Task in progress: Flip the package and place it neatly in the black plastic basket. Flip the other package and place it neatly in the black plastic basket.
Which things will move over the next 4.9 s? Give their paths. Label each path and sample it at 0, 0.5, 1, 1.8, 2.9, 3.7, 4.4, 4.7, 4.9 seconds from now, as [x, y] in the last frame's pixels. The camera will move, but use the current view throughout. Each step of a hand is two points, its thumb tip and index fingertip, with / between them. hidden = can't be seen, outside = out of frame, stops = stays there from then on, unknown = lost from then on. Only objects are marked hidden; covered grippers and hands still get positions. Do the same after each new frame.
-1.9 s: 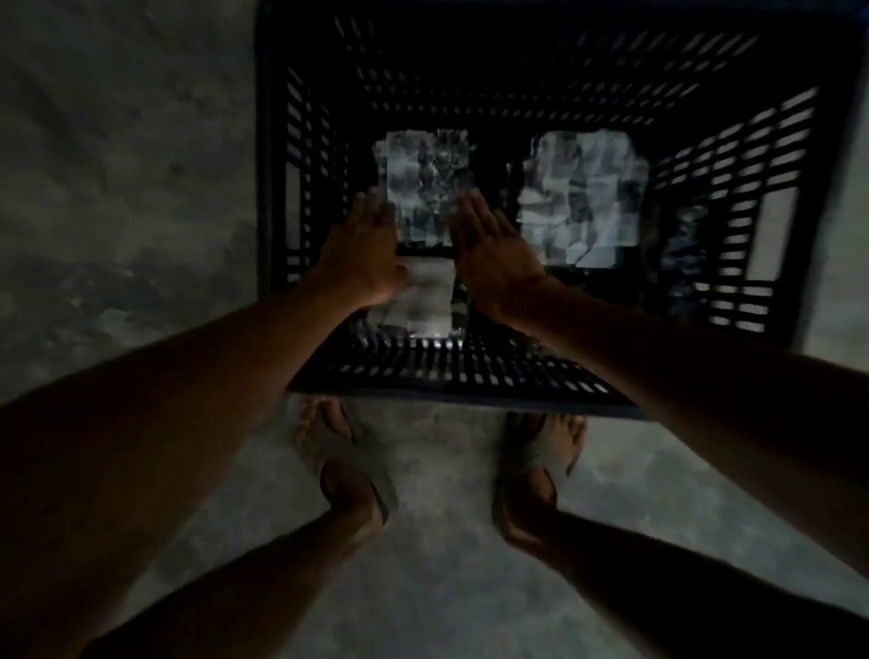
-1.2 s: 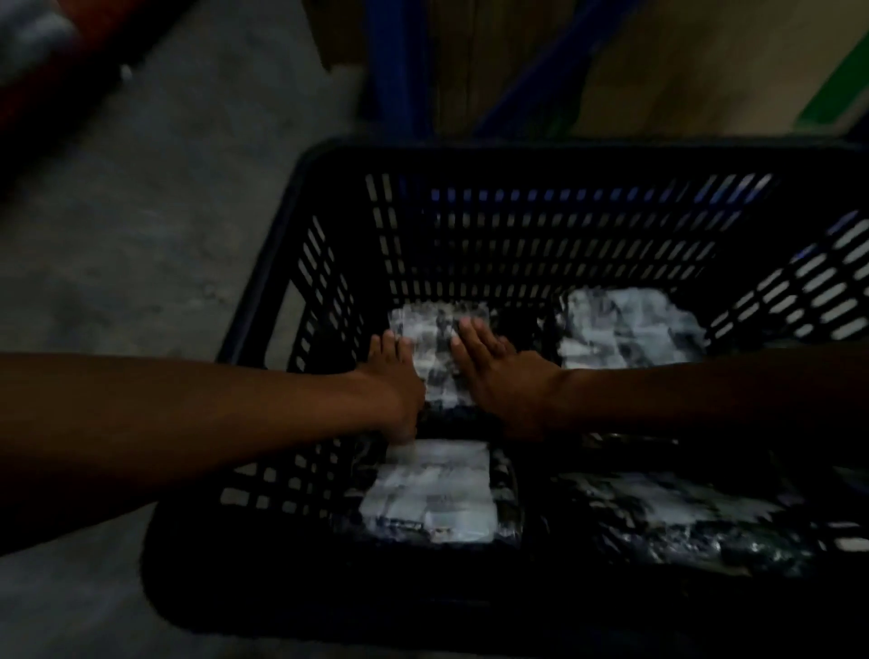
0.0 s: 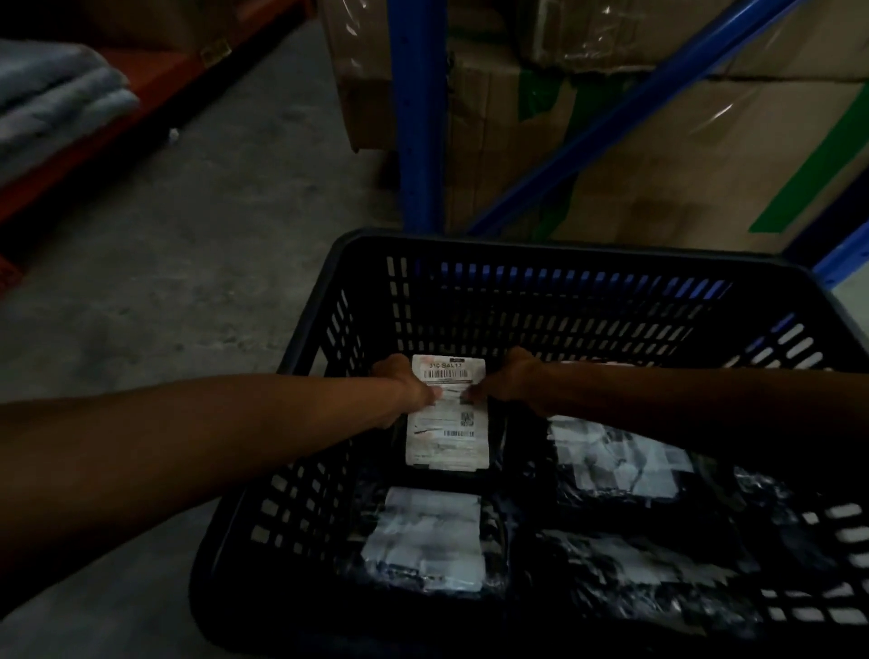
black package with barcode and QR label: [448, 413] [446, 418] [442, 547] [442, 547] hidden hidden hidden hidden hidden
black package with creased white label: [428, 541] [428, 541] [437, 538] [457, 383] [450, 418] [461, 388] hidden hidden hidden
large black package with wide white label: [621, 442] [621, 442] [621, 442] [621, 442] [621, 442] [619, 402] [479, 390] [456, 373] [460, 377]
left hand: [438, 389]/[419, 379] [433, 399]/[412, 380] [418, 537]/[413, 510] [419, 338]/[393, 360] [491, 372]/[460, 314] [592, 457]/[612, 383] [444, 325]/[427, 342] [426, 313]/[404, 324] [427, 320]/[401, 327]
right hand: [460, 403]/[478, 383] [449, 410]/[466, 394] [469, 583]/[448, 521] [488, 352]/[490, 366] [531, 388]/[547, 376] [659, 431]/[642, 407] [495, 339]/[501, 349] [456, 308]/[488, 329] [473, 320]/[506, 345]

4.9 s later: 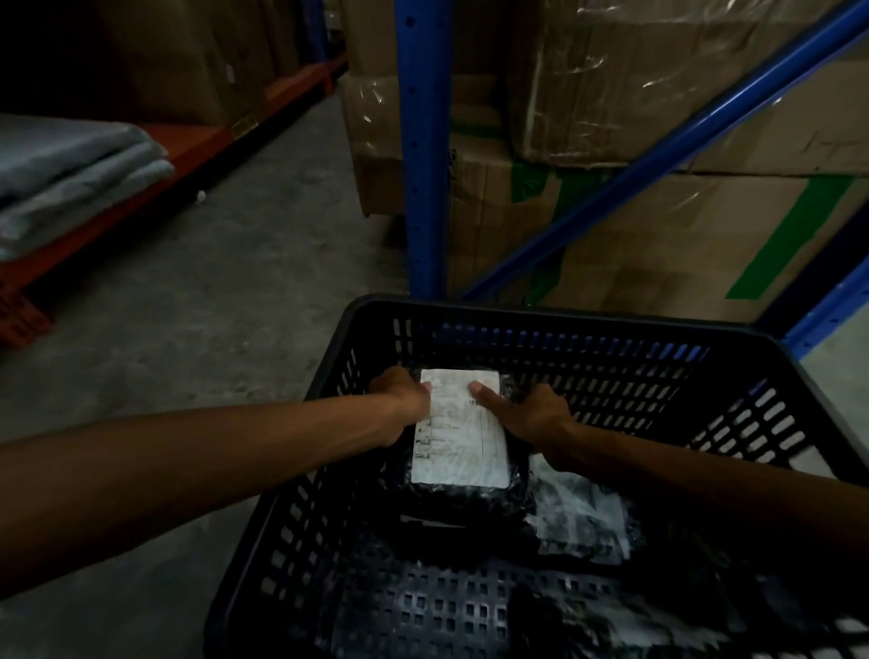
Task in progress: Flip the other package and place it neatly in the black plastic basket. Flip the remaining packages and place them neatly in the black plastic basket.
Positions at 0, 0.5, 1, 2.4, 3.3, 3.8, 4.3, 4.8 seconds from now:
flat black package with barcode and QR label: [577, 510] [577, 510] [582, 489] [631, 470] [605, 506] [663, 533] [663, 533] hidden
black package with overhanging white label: [625, 628] [625, 628] [625, 628] [625, 628] [625, 628] [665, 647] [656, 602] [618, 488]
left hand: [429, 378]/[404, 383] [465, 377]/[442, 360] [529, 545]/[520, 458] [569, 446]/[531, 395] [550, 489]/[516, 431] [655, 649]/[637, 586] [630, 522]/[619, 542] [574, 450]/[566, 411]
right hand: [472, 379]/[503, 401] [517, 387]/[533, 416] [595, 542]/[606, 453] [612, 425]/[616, 408] [599, 472]/[605, 458] [645, 593]/[625, 564] [707, 548]/[695, 557] [657, 399]/[648, 406]

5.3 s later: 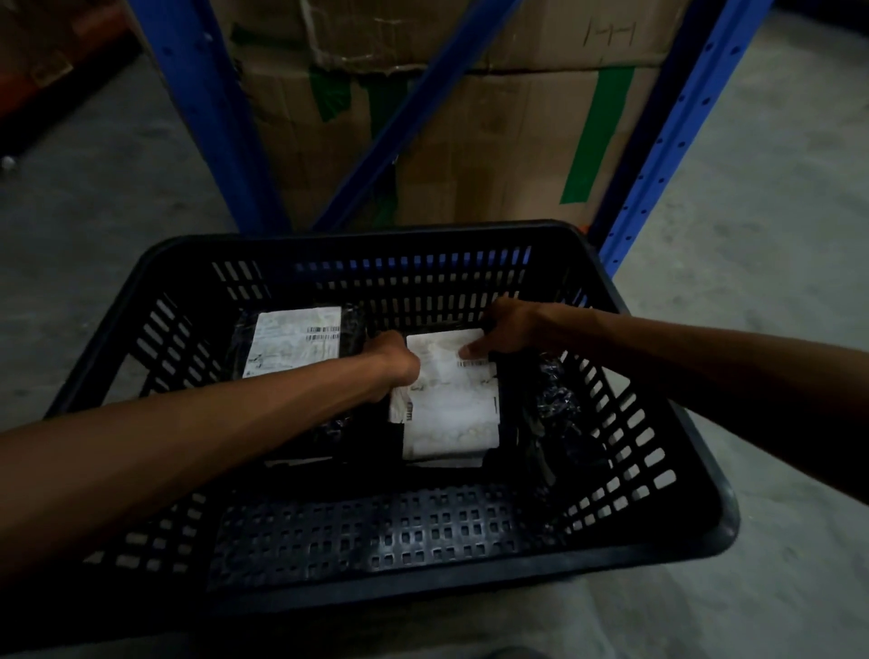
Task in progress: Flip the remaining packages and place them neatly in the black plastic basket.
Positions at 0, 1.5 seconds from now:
crinkled black plastic package: [559, 414] [544, 448]
left hand: [400, 366]/[398, 357] [554, 497]/[541, 481]
right hand: [462, 358]/[466, 334] [562, 440]/[549, 427]

